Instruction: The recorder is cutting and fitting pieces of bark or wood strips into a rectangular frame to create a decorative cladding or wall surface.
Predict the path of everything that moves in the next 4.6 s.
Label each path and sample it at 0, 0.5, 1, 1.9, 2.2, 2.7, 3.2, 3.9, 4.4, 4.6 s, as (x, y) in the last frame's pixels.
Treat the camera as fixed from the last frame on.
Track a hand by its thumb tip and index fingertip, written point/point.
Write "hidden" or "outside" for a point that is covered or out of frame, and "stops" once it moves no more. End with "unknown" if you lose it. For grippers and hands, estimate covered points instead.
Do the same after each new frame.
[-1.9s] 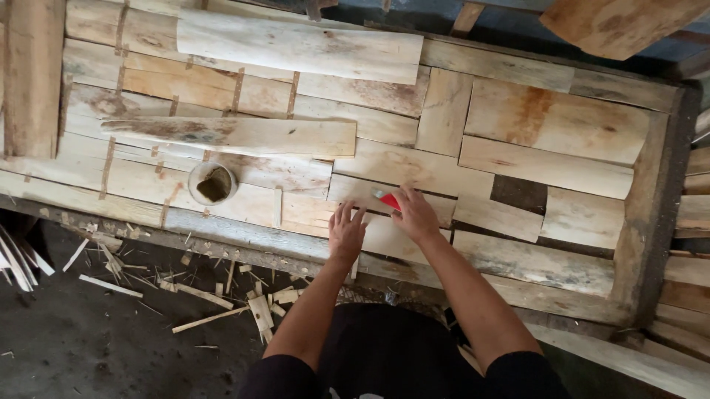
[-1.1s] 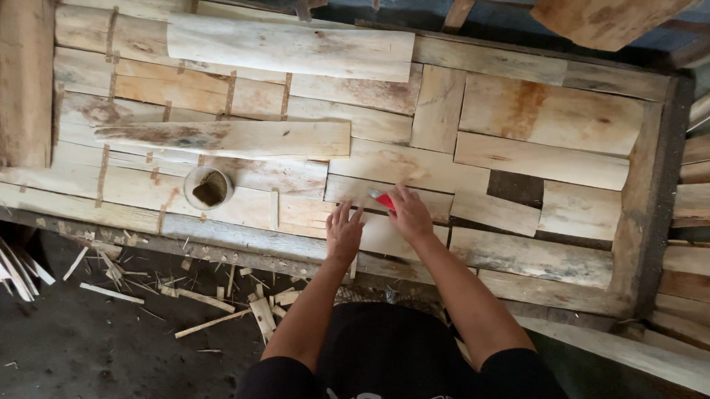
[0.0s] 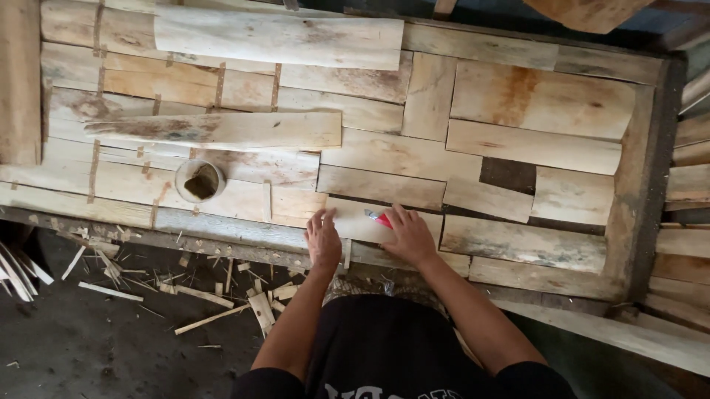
red utility knife: (382, 218) (381, 219) (381, 222) (466, 199) (474, 202) (478, 202) (476, 206) (478, 212) (521, 211) (520, 211)
left hand: (332, 227)/(333, 212) (319, 227)/(321, 210) (323, 226)/(324, 212) (418, 229)/(420, 212) (426, 225)/(430, 210) (430, 228)/(430, 208) (431, 227)/(430, 208) (439, 231)/(440, 208) stops
right hand: (384, 246)/(387, 211) (385, 245)/(388, 212) (386, 246)/(387, 212) (464, 217)/(477, 193) (473, 222)/(481, 196) (480, 222)/(481, 196) (482, 223)/(481, 200) (477, 223)/(487, 204) (512, 218)/(533, 205) (510, 219)/(532, 205)

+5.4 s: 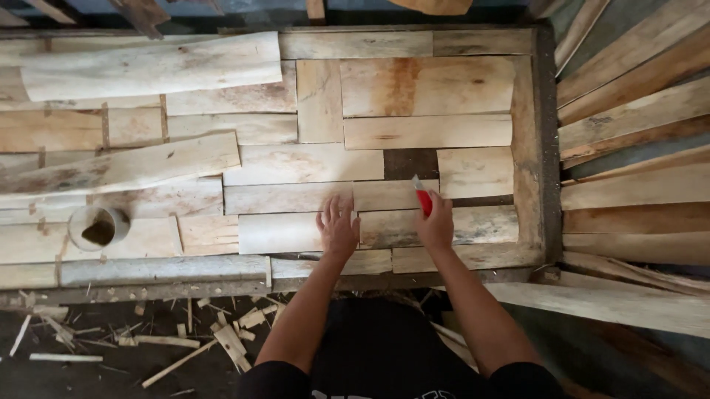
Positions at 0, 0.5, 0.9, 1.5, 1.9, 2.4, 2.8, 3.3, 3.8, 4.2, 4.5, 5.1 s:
red utility knife: (423, 198) (436, 200) (432, 200) (429, 202) (430, 204) (425, 209) (423, 213) (419, 217) (417, 221) (390, 220) (382, 215) (363, 219)
left hand: (358, 219)/(350, 198) (356, 223)/(349, 202) (356, 224)/(350, 202) (355, 224)/(351, 200) (354, 224)/(350, 200) (352, 225)/(351, 199) (352, 226)/(351, 200) (352, 227)/(350, 200) (351, 227)/(348, 205) (342, 220)/(337, 226) (335, 220)/(333, 233) (309, 225)/(308, 229)
right hand: (419, 209)/(431, 189) (430, 210)/(442, 201) (428, 210)/(441, 198) (424, 215)/(436, 199) (425, 215)/(438, 201) (423, 219)/(436, 203) (420, 225)/(430, 208) (417, 228)/(427, 214) (415, 233)/(426, 215) (387, 228)/(394, 212) (378, 225)/(383, 213) (359, 225)/(361, 216)

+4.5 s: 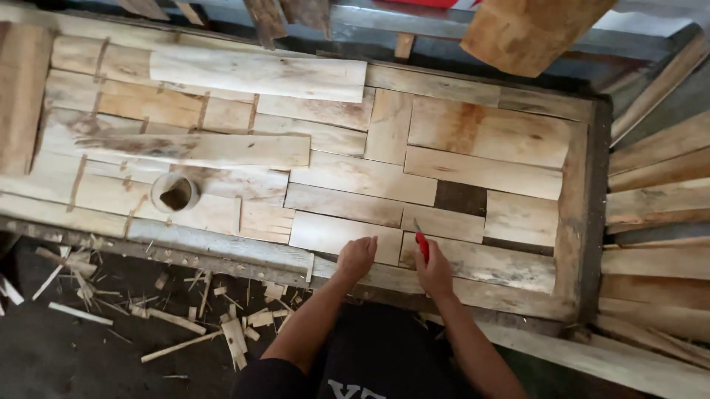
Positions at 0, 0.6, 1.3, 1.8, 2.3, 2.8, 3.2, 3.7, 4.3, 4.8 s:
red utility knife: (422, 243) (403, 242) (328, 184) (309, 166) (334, 171) (420, 209) (472, 224) (520, 216) (533, 214) (537, 215)
long tapered veneer strip with dark stains: (195, 149) (195, 149) (195, 149) (171, 150) (196, 129) (291, 160) (355, 175) (385, 182) (369, 187) (372, 185)
left hand: (376, 238)/(370, 250) (353, 236)/(350, 240) (243, 191)/(235, 190) (211, 170)/(212, 171) (229, 158)/(227, 158) (309, 186)/(312, 202) (412, 216)/(412, 194) (464, 232)/(467, 212) (484, 226)/(486, 206) (486, 226)/(489, 204)
right hand: (417, 250)/(422, 241) (398, 246)/(402, 239) (319, 192)/(328, 189) (299, 166)/(306, 171) (318, 169)/(324, 169) (405, 207)/(409, 206) (456, 226)/(459, 224) (520, 225)/(526, 216) (531, 222)/(543, 208) (534, 221)/(546, 208)

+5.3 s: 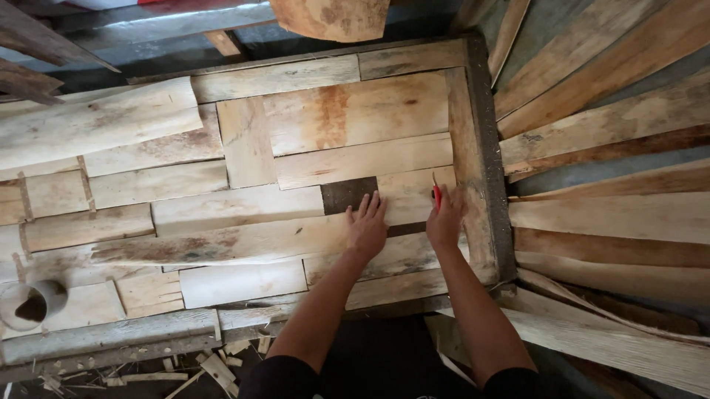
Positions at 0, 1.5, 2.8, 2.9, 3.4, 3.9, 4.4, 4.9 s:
red utility knife: (436, 195) (389, 180) stops
long tapered veneer strip with dark stains: (235, 242) (236, 243) (249, 238) (250, 236) (245, 230) stops
left hand: (385, 226)/(383, 198) (380, 222)/(385, 203) (323, 251)/(320, 210) (326, 248)/(323, 206) (321, 240)/(316, 201) (325, 242)/(322, 202) stops
right hand: (437, 205)/(443, 185) (399, 187)/(393, 166) (393, 190)/(388, 168) stops

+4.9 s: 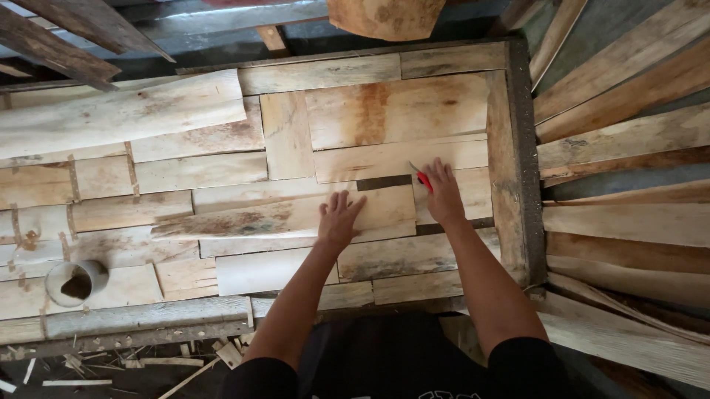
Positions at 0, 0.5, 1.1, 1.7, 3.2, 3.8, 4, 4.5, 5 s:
red utility knife: (423, 178) (422, 178) (421, 177) (420, 178) (355, 207) stops
left hand: (360, 235)/(364, 196) (357, 229)/(362, 205) (345, 235)/(361, 203) (354, 231)/(361, 205) (343, 220)/(347, 200) stops
right hand: (432, 190)/(426, 165) (431, 187)/(426, 164) (431, 189)/(424, 164) (429, 188)/(424, 165) (357, 224)/(361, 197) (356, 223)/(361, 192) (356, 222)/(362, 192) (357, 224)/(363, 192) (351, 222)/(361, 192)

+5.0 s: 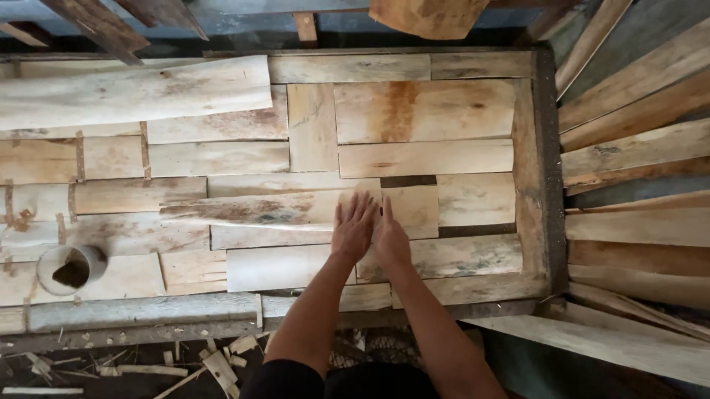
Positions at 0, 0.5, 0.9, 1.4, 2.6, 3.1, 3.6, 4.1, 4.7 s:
red utility knife: (382, 208) (382, 216) (384, 230) (390, 237) (383, 210) (388, 241) (387, 202) stops
right hand: (378, 225)/(390, 196) (380, 234)/(391, 203) (382, 249)/(392, 218) (387, 258)/(397, 228) (378, 224)/(391, 197) (388, 264)/(395, 229) (388, 219)/(396, 190) (386, 217)/(394, 188) (377, 213)/(391, 189)

